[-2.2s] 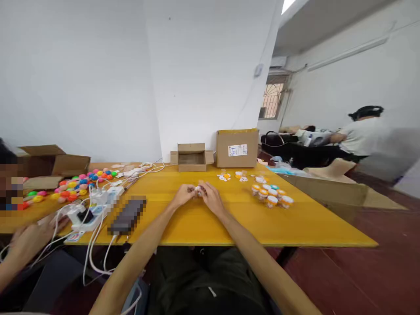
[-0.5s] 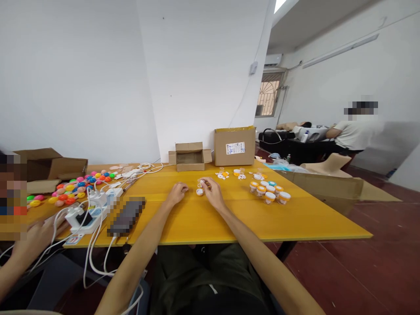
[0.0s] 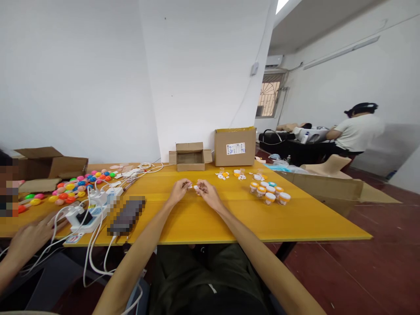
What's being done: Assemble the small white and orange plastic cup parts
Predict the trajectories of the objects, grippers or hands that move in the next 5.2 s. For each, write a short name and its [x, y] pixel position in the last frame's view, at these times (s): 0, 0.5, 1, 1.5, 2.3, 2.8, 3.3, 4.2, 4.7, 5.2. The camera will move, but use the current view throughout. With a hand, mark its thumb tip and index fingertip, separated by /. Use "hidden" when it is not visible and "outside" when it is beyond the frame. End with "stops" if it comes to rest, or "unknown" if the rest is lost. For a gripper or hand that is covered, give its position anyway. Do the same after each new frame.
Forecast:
left hand: [191, 184]/[192, 188] [196, 187]/[196, 188] stops

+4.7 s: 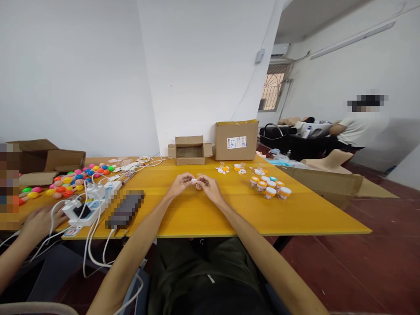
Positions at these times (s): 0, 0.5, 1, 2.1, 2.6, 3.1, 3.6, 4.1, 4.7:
left hand: [197, 183]/[195, 182] [198, 183]/[196, 180] [198, 182]/[195, 182] [198, 184]/[197, 182] [202, 190]/[202, 185] [201, 191]/[201, 188] stops

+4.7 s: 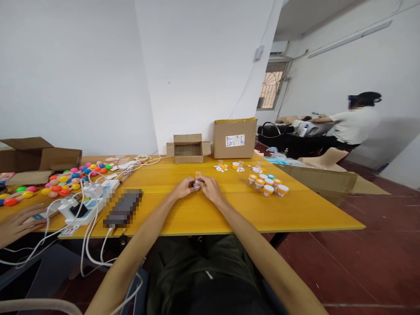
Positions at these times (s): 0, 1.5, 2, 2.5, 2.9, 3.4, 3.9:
left hand: [199, 189]/[197, 189] [200, 189]/[197, 189] [200, 189]/[197, 188] [200, 189]/[197, 188] [200, 189]/[197, 188] [200, 189]/[198, 187] [198, 183]/[197, 179]

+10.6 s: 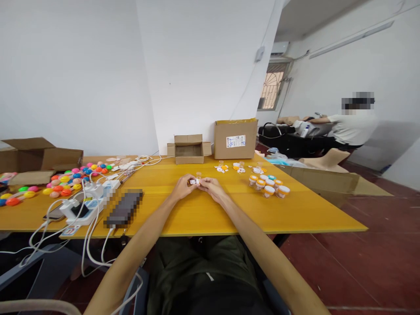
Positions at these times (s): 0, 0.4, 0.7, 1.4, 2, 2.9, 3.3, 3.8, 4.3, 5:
right hand: [195, 181]/[199, 183] [195, 182]/[199, 183] [195, 182]/[199, 183] [196, 181]/[200, 184] [194, 180]/[199, 183] [196, 180]/[199, 183] [196, 180]/[199, 183] [195, 180]/[199, 183] [195, 179]/[199, 183] [201, 181]/[198, 173]

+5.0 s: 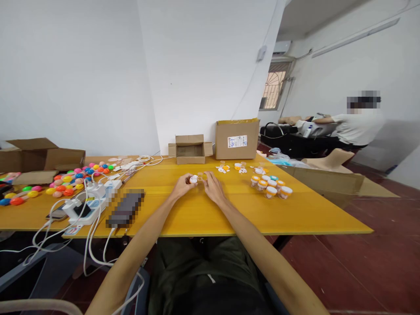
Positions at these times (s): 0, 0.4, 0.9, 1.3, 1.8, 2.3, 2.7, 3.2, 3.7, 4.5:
clear plastic cup cover: [201, 175] [203, 176] [205, 178] [199, 180] stops
right hand: [203, 182]/[199, 174] [200, 184]/[194, 171] [203, 178]/[204, 175] [197, 182]/[198, 178] [196, 183]/[198, 178] [195, 182]/[198, 178] [195, 181]/[198, 180] [197, 178]/[198, 184] [197, 175]/[201, 190] [195, 177]/[201, 189]

